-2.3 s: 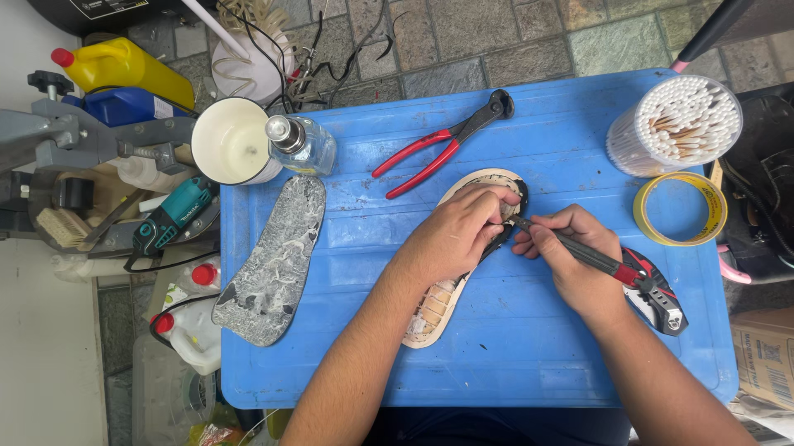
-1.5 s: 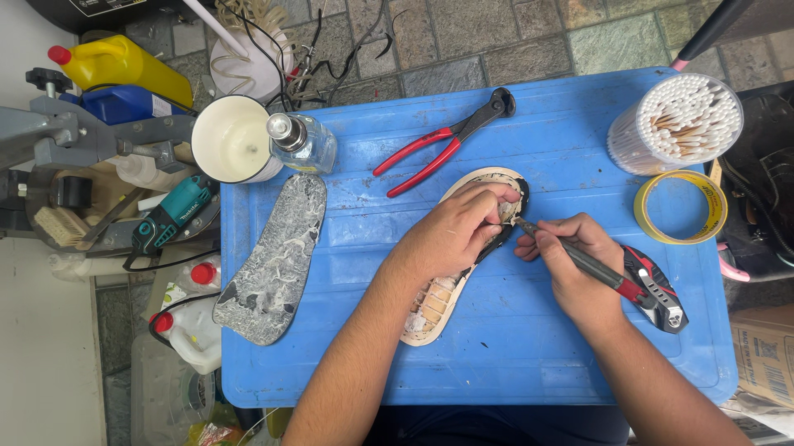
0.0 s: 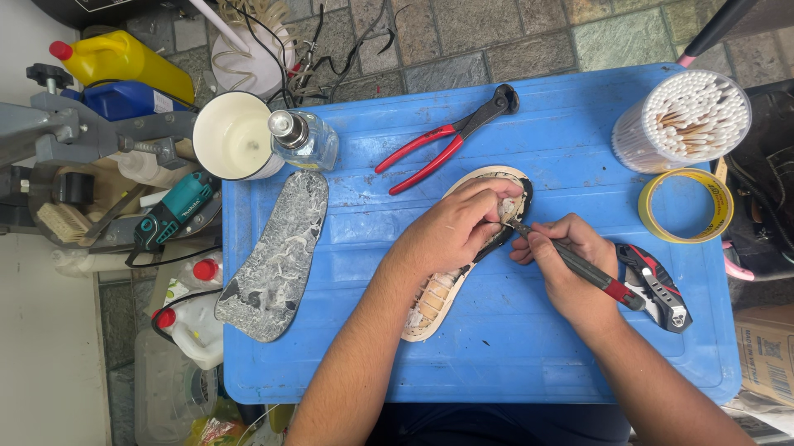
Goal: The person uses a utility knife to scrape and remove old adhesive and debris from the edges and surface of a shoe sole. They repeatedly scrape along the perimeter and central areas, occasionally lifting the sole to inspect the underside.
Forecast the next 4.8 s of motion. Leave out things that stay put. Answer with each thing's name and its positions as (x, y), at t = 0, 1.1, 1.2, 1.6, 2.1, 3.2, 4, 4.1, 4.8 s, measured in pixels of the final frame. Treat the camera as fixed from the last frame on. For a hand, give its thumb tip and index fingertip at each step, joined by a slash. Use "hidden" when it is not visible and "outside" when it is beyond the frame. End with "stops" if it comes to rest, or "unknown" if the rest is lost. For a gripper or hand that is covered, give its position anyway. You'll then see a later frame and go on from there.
beige shoe sole: (458, 251) (476, 249) (477, 247) (470, 247) (463, 248) (462, 247) (457, 247) stops
slim gray and red utility knife: (579, 265) (596, 217) (588, 207) (588, 208) (579, 216) (579, 226) (581, 231) (577, 230) (574, 242)
left hand: (501, 228)/(487, 225) (517, 209)/(520, 185) (510, 193)/(504, 183) (501, 198)/(495, 188) (498, 196)/(493, 190) (497, 200)/(491, 194) (495, 203)/(485, 196) (497, 203)/(486, 196) (489, 201)/(498, 183)
right hand: (534, 234)/(533, 236) (564, 185)/(561, 177) (553, 178)/(550, 174) (538, 190)/(534, 187) (531, 197)/(527, 199) (531, 204)/(529, 203) (537, 208)/(536, 207) (534, 209)/(533, 206) (530, 218)/(529, 219)

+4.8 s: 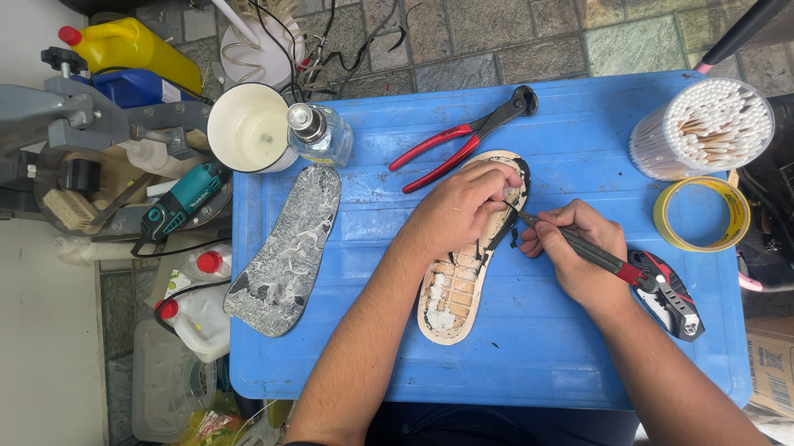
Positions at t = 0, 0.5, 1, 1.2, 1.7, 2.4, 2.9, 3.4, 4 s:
beige shoe sole: (466, 249) (467, 253) (479, 257) (487, 255) (478, 259) (470, 265) (473, 262) (460, 256) (451, 242)
slim gray and red utility knife: (586, 249) (602, 230) (594, 226) (598, 225) (593, 223) (580, 223) (592, 217) (585, 208) (521, 197)
red-handled end-cutting pliers: (471, 133) (471, 133) (471, 133) (471, 133) (471, 133) (471, 133) (471, 133) (471, 133) (483, 179)
left hand: (502, 204)/(513, 188) (512, 198)/(508, 192) (523, 210)/(537, 186) (523, 232)/(526, 205) (522, 238)/(510, 231) (508, 256)/(499, 253) (516, 247)/(535, 219) (470, 199)/(459, 191) (458, 165)/(450, 160)
right hand: (542, 224)/(541, 224) (571, 200)/(560, 191) (539, 207)/(563, 180) (543, 207)/(563, 181) (529, 203)/(546, 182) (521, 204)/(539, 188) (531, 197)/(548, 178) (551, 187)/(546, 172) (492, 193)/(496, 172)

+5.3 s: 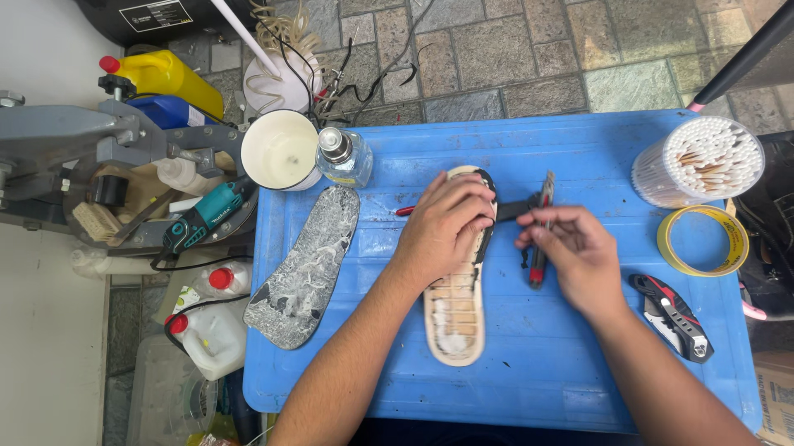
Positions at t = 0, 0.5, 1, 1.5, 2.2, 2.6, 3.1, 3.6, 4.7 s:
slim gray and red utility knife: (542, 229) (531, 240) (522, 234) (533, 252) (534, 249) (534, 249) (542, 259) (536, 246) (535, 247)
left hand: (491, 222)/(486, 217) (480, 200)/(475, 195) (478, 198)/(475, 191) (475, 198)/(473, 194) (477, 210)/(477, 207) (481, 211)/(475, 212) (474, 209)/(475, 206) (481, 214)/(476, 212) (480, 217)/(474, 215)
right hand: (537, 232)/(536, 214) (513, 231)/(506, 207) (511, 228)/(499, 211) (512, 240)/(498, 220) (518, 237)/(506, 217) (516, 238)/(502, 221) (520, 250)/(506, 235) (518, 238)/(503, 220) (517, 236)/(504, 218)

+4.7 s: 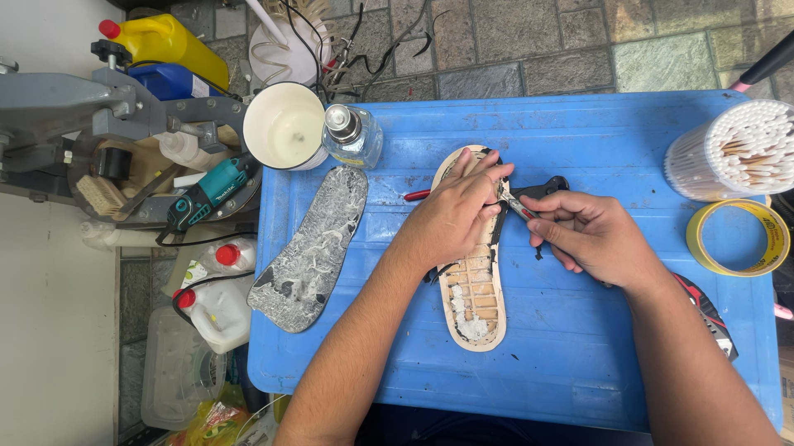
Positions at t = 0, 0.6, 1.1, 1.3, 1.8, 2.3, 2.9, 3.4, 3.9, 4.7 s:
slim gray and red utility knife: (553, 239) (556, 244) (555, 249) (555, 251) (553, 259) (553, 258) (554, 258) (557, 259) (558, 266) (564, 257)
left hand: (497, 205)/(490, 202) (492, 199)/(501, 176) (492, 216)/(487, 204) (490, 214)/(488, 197) (490, 211)/(487, 205) (487, 215)/(485, 204) (481, 214)/(485, 208) (484, 234)/(487, 228) (469, 231)/(468, 236) (481, 228)/(479, 234)
right hand: (535, 227)/(521, 206) (536, 234)/(521, 216) (534, 234)/(522, 212) (531, 231)/(520, 212) (527, 246)/(515, 225) (532, 243)/(521, 221) (522, 244)/(512, 225) (530, 245)/(517, 223) (533, 256)/(519, 239) (534, 245)/(524, 228)

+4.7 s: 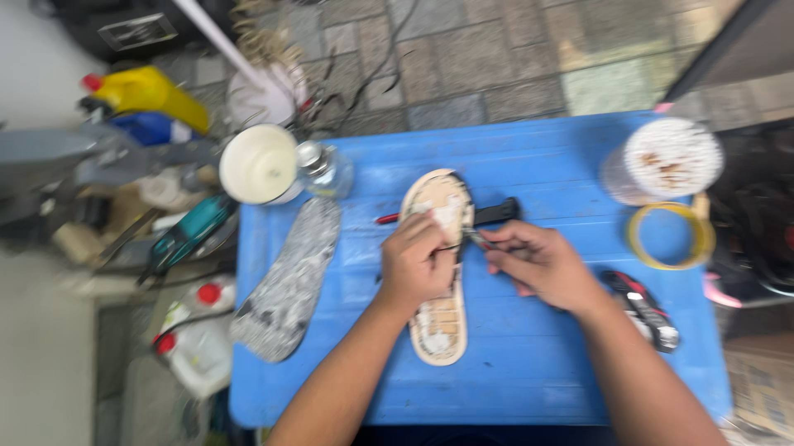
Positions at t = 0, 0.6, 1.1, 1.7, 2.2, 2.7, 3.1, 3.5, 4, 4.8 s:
beige shoe sole: (438, 266) (426, 247) (435, 287) (432, 280) (424, 282) (438, 271) (437, 270) stops
slim gray and red utility knife: (520, 266) (487, 259) (512, 274) (521, 276) (516, 256) (515, 247) stops
left hand: (439, 244)/(437, 249) (422, 237)/(428, 242) (434, 258)/(434, 262) (395, 232)/(391, 237) (442, 226)/(433, 193) (459, 190)/(428, 175) (472, 201)/(429, 182) (471, 199)/(429, 184) stops
right hand: (492, 257)/(482, 242) (476, 265)/(462, 247) (484, 275)/(469, 255) (502, 264)/(490, 244) (494, 262)/(488, 236) (483, 241)/(483, 222) (478, 237)/(480, 220) (478, 238)/(479, 220) (484, 244)/(485, 229) (478, 236)/(479, 220)

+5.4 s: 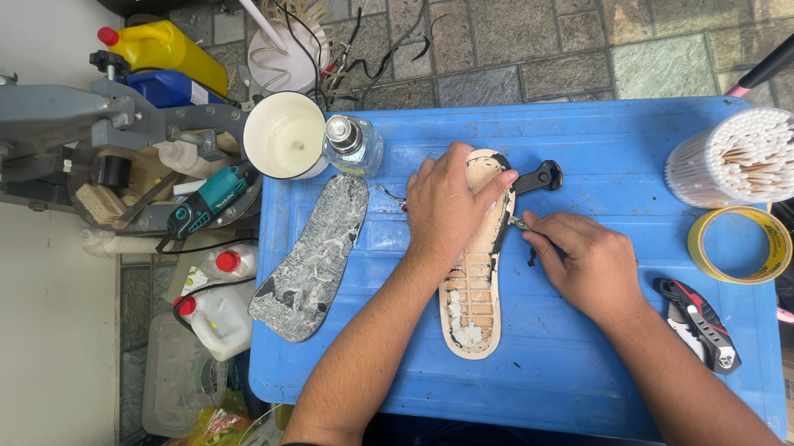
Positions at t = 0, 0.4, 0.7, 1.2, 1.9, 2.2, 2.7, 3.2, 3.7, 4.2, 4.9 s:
beige shoe sole: (473, 254) (474, 253) (473, 253) (472, 252) (473, 251) (474, 252) (474, 251) (476, 252) (476, 251) (475, 248) (465, 230)
slim gray and red utility knife: (561, 250) (560, 237) (559, 244) (558, 252) (554, 245) (556, 252) (553, 253) (557, 254) (552, 252) (553, 252) (541, 229)
left hand: (517, 179)/(472, 165) (514, 178)/(469, 164) (515, 178)/(469, 164) (513, 177)/(468, 164) (514, 176)/(468, 161) (513, 176)/(468, 164) (510, 174)/(465, 160) (514, 176)/(468, 167) (515, 175)/(466, 165) (512, 172)/(464, 164) (494, 145)/(451, 139)
right hand: (526, 235)/(527, 218) (528, 223)/(532, 209) (522, 226)/(524, 208) (521, 235)/(522, 219) (518, 229)/(520, 211) (518, 235)/(519, 219) (517, 234)/(523, 223) (523, 239)/(524, 223) (517, 234)/(522, 223) (517, 234)/(518, 220) (508, 215)/(511, 202)

